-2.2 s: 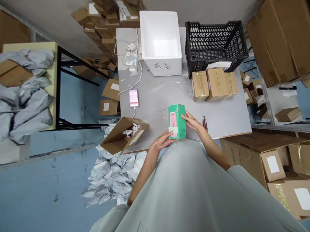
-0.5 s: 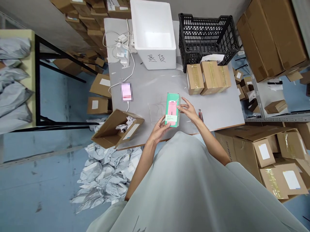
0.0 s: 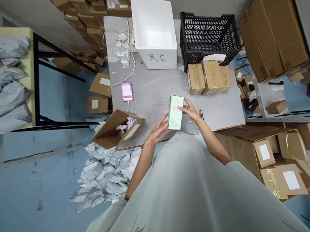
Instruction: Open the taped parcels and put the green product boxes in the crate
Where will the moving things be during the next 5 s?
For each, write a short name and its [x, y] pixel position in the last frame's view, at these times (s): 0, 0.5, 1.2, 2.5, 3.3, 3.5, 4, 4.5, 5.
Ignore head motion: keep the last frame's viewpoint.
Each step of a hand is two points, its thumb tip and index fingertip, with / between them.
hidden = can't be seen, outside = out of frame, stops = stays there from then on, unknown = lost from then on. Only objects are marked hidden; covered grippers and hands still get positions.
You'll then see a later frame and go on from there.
green product box: [176, 113] [173, 113] [175, 115] [178, 115] [175, 118] [172, 115] [172, 109] [188, 79] [199, 30]
left hand: [169, 123]/[169, 114] [171, 125]/[169, 116] [171, 125]/[169, 116] [174, 128]/[170, 115] [168, 125]/[171, 118] [163, 119]/[172, 120] [169, 115]/[169, 110] [184, 90]/[181, 84] [195, 39]/[193, 38]
right hand: [177, 107]/[180, 97] [179, 106]/[180, 98] [177, 108]/[179, 99] [179, 112]/[182, 103] [179, 109]/[180, 102] [178, 104]/[180, 104] [175, 106]/[178, 103] [191, 89]/[192, 88] [200, 36]/[203, 42]

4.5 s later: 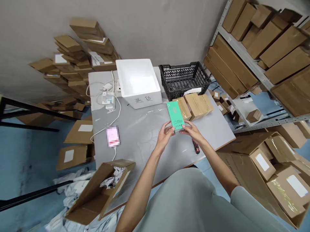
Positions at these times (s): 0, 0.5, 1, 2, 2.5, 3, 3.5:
green product box: [176, 116] [174, 79] [170, 84] hidden hidden hidden hidden
open cardboard box with crumpled paper: [102, 190] [102, 190] [102, 190] [102, 190] [81, 214] outside [38, 222]
left hand: [175, 127]/[171, 121] [175, 83]/[173, 81] unknown
right hand: [181, 125]/[182, 122] [178, 80]/[181, 83] [176, 83]/[175, 81] [131, 168]/[134, 162] [100, 187]/[110, 185] outside [102, 211]/[104, 208]

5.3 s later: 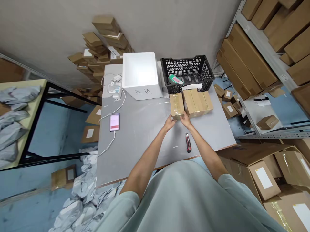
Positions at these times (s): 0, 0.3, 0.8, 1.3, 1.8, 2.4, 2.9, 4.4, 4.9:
small taped parcel with white labels: [177, 105] [165, 123] [156, 135] [149, 145] [148, 141] [153, 140] stops
left hand: [178, 120]/[176, 114] [158, 134]/[154, 127] [149, 152]/[147, 144] [137, 152]/[137, 145] [134, 150]/[137, 143] [135, 147]/[138, 141] [137, 149]/[139, 142] unknown
right hand: [178, 115]/[181, 111] [161, 141]/[163, 134] [167, 132]/[168, 125] [162, 143]/[165, 135] [161, 142]/[165, 132] [165, 144]/[170, 132] [169, 141]/[170, 132] [172, 137]/[172, 134] [167, 139]/[172, 128]

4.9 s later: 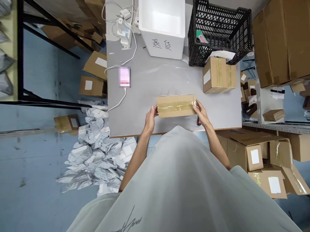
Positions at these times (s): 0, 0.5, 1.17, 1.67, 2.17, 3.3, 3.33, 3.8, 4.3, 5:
left hand: [152, 105]/[161, 104] [153, 104]/[159, 102] [154, 105]/[161, 105] [154, 109]/[155, 112] unknown
right hand: [193, 106]/[193, 98] [192, 106]/[188, 105] [192, 107]/[190, 105] unknown

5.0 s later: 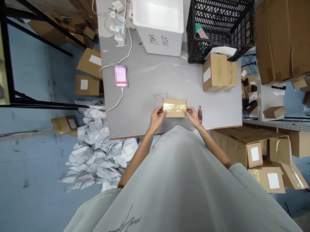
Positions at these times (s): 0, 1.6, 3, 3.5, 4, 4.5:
small taped parcel with white labels: [174, 108] [173, 106] [183, 103] [173, 107] [171, 107] [171, 111]
left hand: [166, 110]/[164, 107] [161, 105]/[163, 104] [170, 103]/[170, 101] [164, 112]/[160, 107] [155, 108]/[156, 104] [158, 104]/[156, 101]
right hand: [183, 110]/[185, 110] [186, 106]/[184, 104] [198, 104]/[195, 101] [188, 107]/[186, 106] [185, 105]/[184, 103] [189, 107]/[188, 109]

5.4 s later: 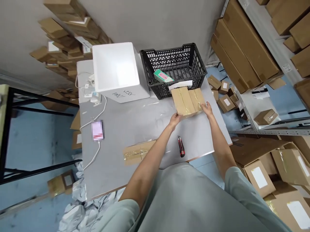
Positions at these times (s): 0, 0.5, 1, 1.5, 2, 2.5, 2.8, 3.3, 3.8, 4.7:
small taped parcel with white labels: [138, 153] [138, 153] [138, 153] [138, 153] [140, 159] [142, 161] [141, 162] [142, 163] [146, 161] [141, 162]
pair of taped cardboard parcels: [187, 102] [180, 109] [174, 104] stops
red and black utility knife: [181, 146] [181, 146] [181, 146] [181, 146] [181, 146] [181, 146] [181, 146] [181, 146] [181, 144] [140, 164]
left hand: [182, 115]/[181, 113] [174, 123]/[173, 121] unknown
right hand: [200, 104]/[205, 102] [193, 112]/[194, 109] [187, 106]/[190, 105] [158, 161]/[163, 148] [154, 160]/[160, 148] [154, 157]/[158, 149] [156, 159]/[157, 151] [161, 160]/[162, 160] [175, 148]/[178, 144] [142, 167]/[141, 162]

